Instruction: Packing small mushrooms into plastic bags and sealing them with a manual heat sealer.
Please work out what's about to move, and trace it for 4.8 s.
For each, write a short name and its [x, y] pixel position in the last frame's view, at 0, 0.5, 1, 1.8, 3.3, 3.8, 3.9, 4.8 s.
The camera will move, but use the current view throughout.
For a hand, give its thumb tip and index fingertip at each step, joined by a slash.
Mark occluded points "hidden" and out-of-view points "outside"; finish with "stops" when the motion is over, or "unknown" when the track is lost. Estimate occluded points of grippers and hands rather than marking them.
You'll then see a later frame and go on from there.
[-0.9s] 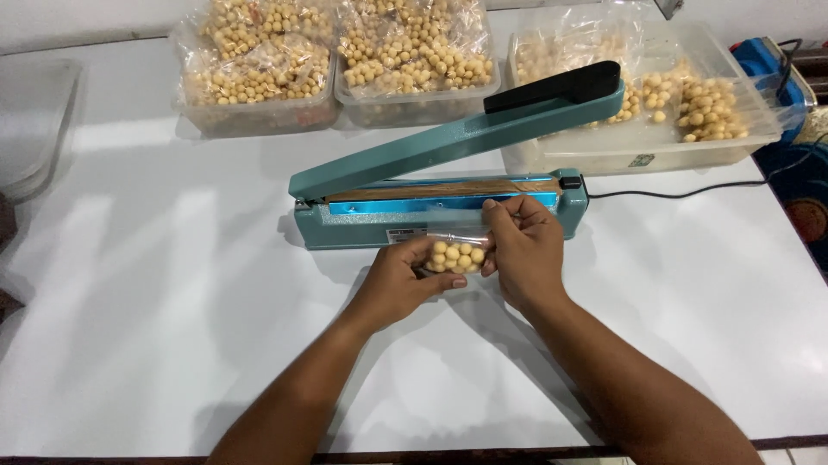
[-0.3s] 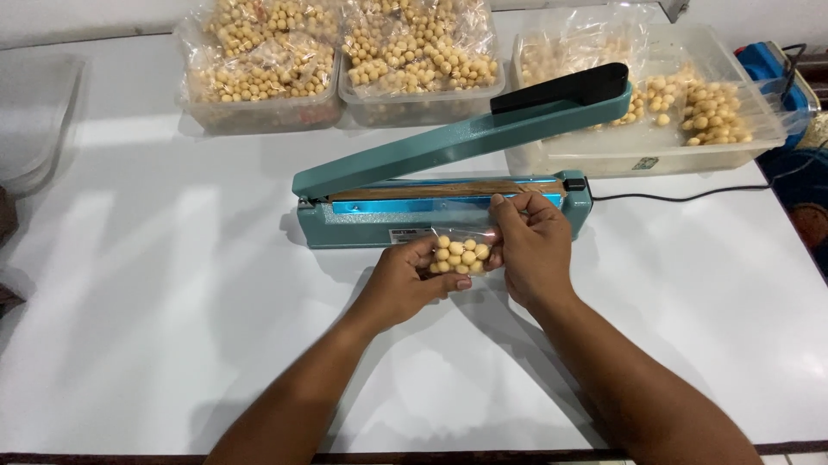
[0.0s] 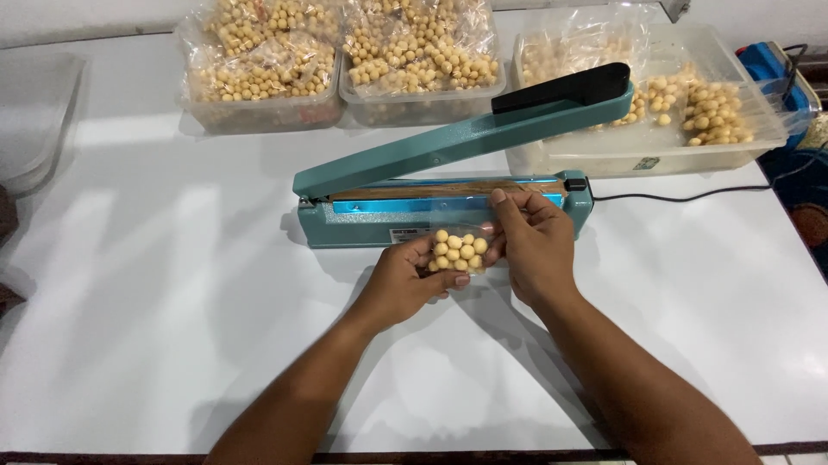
small clear bag of mushrooms: [458, 247] [438, 226] [416, 215] [406, 215] [405, 217] stops
teal heat sealer with black-handled lever: [462, 139] [462, 139] [462, 139] [462, 139] [447, 177] [445, 179] [444, 179] [438, 182]
left hand: [469, 278]/[459, 257] [451, 254]/[443, 242] [430, 236]/[422, 232] [417, 231]/[414, 231] [413, 229]/[414, 232] [414, 230]/[414, 235] [415, 232]/[414, 236] [416, 220]/[394, 176]
right hand: [496, 192]/[494, 205] [512, 197]/[516, 193] [504, 201]/[509, 198] [497, 108]/[517, 30] [508, 149]/[522, 132] [509, 155]/[520, 144] [509, 156]/[520, 145] [502, 157]/[509, 148]

